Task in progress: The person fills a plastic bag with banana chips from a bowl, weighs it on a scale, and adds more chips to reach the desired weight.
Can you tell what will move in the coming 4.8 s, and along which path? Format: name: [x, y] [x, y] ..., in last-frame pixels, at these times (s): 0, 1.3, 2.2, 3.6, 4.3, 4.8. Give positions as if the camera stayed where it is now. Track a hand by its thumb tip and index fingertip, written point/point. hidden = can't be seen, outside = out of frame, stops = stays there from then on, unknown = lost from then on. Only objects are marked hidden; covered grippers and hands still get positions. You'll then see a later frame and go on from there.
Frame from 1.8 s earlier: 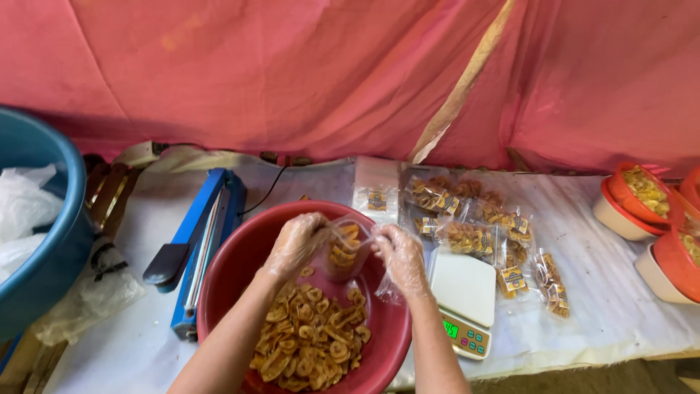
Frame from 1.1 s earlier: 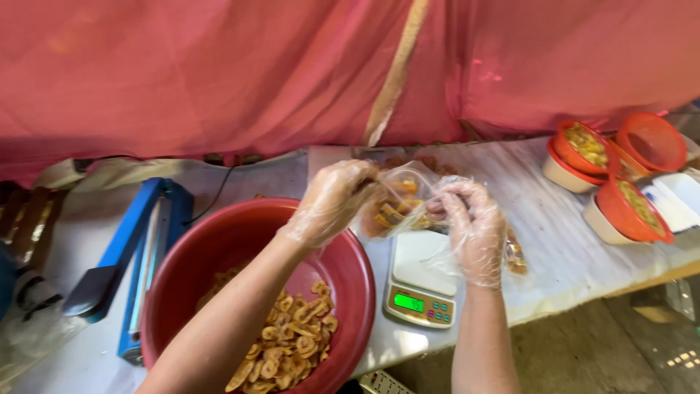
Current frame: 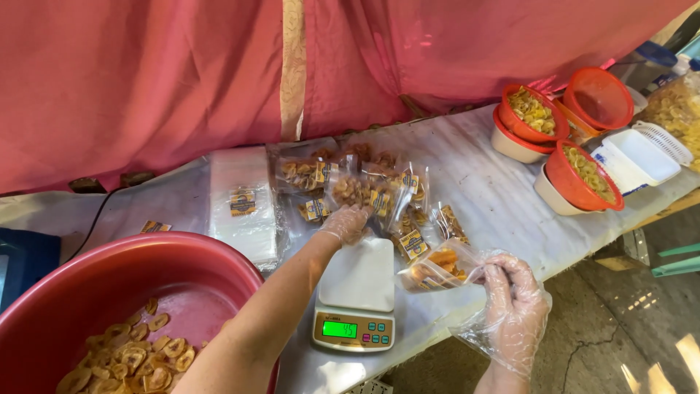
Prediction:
open clear plastic bag of banana chips: [440, 268] [446, 290] [442, 288] [440, 295] stops
sealed labeled packet of banana chips: [363, 196] [335, 210] [325, 208] [330, 210] [323, 208] [321, 203]
left hand: [369, 232]/[368, 213] [372, 234]/[356, 235] [361, 221]/[349, 226] [338, 223]/[330, 214] [329, 235]/[322, 234] [309, 214]/[307, 207]
right hand: [490, 266]/[489, 258] [494, 295]/[492, 287] [497, 291]/[494, 281] [489, 298]/[490, 288] [486, 302]/[484, 292] [498, 296]/[495, 284]

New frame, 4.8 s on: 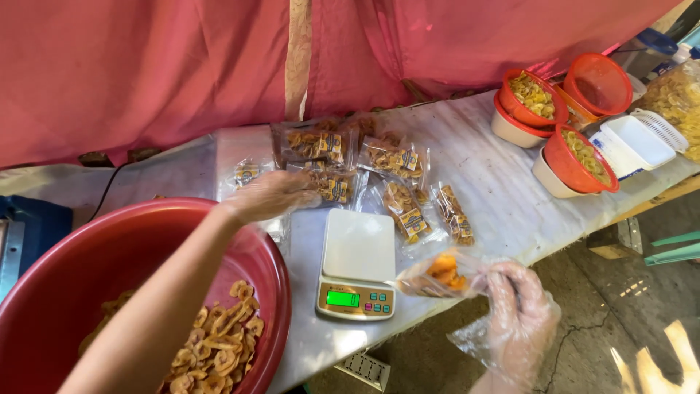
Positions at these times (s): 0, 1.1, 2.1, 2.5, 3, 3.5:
open clear plastic bag of banana chips: [440, 275] [377, 233] [356, 256] stops
small handful of banana chips: hidden hidden hidden hidden [190, 345] [199, 333]
left hand: [310, 196]/[308, 189] [115, 338]/[133, 313] [56, 376]/[56, 344] [66, 372]/[62, 345] [73, 375]/[65, 346] [90, 368]/[82, 340]
right hand: [494, 275]/[492, 263] [425, 224]/[425, 215] outside/[156, 326] [189, 369]/[200, 376] [196, 361]/[186, 335] [214, 337]/[205, 325]

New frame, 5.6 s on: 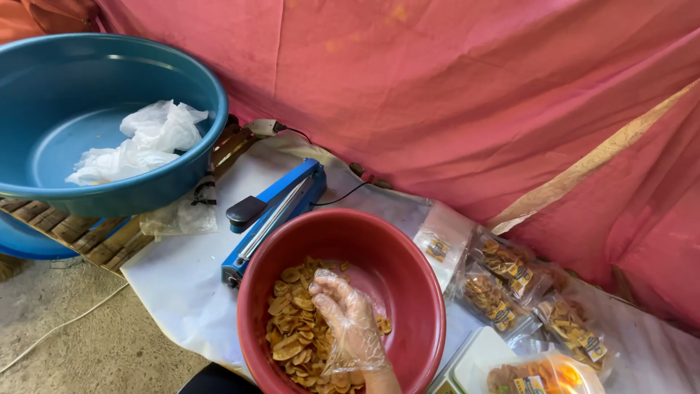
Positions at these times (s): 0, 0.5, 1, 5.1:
right hand: [317, 299]/[317, 279] [320, 313]/[318, 292] [339, 319]/[339, 298] [352, 335]/[354, 337]

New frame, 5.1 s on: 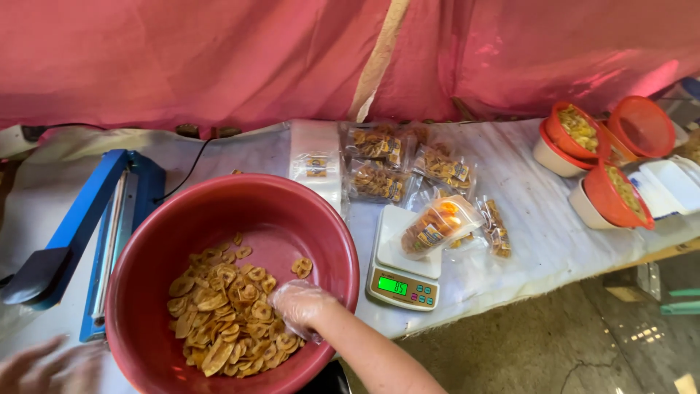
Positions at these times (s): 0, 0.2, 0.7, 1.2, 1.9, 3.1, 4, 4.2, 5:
small handful of banana chips: hidden hidden [417, 224] [448, 201] hidden hidden hidden hidden hidden
right hand: [277, 311]/[282, 310] [296, 315]/[280, 310] [423, 235]/[428, 222] [464, 203]/[465, 191] [278, 344]/[253, 302] [467, 206]/[467, 194] [290, 330]/[275, 323] [288, 329]/[266, 314] [368, 288]/[357, 266]

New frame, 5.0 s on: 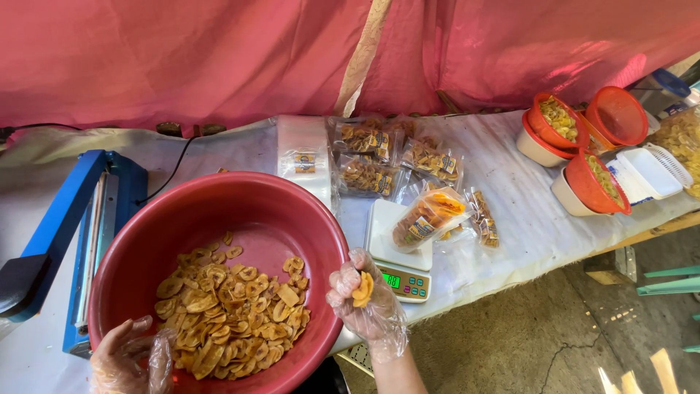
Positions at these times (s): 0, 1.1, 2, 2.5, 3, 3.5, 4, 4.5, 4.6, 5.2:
round banana chip: [362, 289] [288, 292] [289, 287] [401, 225] [454, 202] hidden hidden hidden hidden hidden
left hand: [159, 339]/[121, 324] [276, 300]/[286, 271] [282, 295]/[295, 270] [235, 305]/[238, 287] [159, 324]/[154, 306] [151, 329]/[142, 308] [166, 315]/[156, 297] [275, 277]/[272, 259] [279, 279]/[276, 261] [242, 288]/[238, 264]
right hand: [372, 287]/[360, 265] [302, 307]/[306, 286] [298, 302]/[293, 280] [400, 240]/[402, 223] [466, 205]/[468, 193] [495, 241]/[498, 228] [492, 245]/[498, 232] [470, 222]/[474, 211] [462, 214]/[466, 202] [481, 199]/[482, 188]

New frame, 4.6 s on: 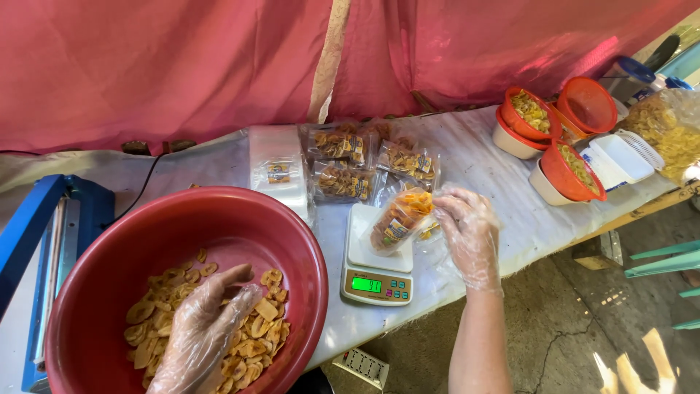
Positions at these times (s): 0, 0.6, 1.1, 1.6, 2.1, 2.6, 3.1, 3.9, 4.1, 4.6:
small banana chip piece: hidden [440, 193] hidden hidden hidden [346, 291] [397, 296] [425, 198] hidden hidden
small banana chip piece: hidden hidden hidden hidden hidden hidden hidden [378, 190] [316, 206] [230, 268]
left hand: [252, 293]/[250, 274] [215, 304]/[211, 280] [202, 308]/[200, 283] [203, 259]/[207, 228] [289, 243]/[291, 215] [382, 214]/[389, 200] [410, 206]/[425, 206] [380, 198]/[375, 191] [322, 218]/[317, 210] [234, 281]/[234, 271]
right hand: [437, 212]/[440, 199] [453, 195]/[453, 184] [417, 219]/[418, 205] [264, 305]/[260, 301] [273, 305]/[268, 300] [354, 284]/[351, 279] [408, 287]/[405, 283] [435, 200]/[439, 191] [445, 213]/[446, 202] [461, 274]/[465, 265]

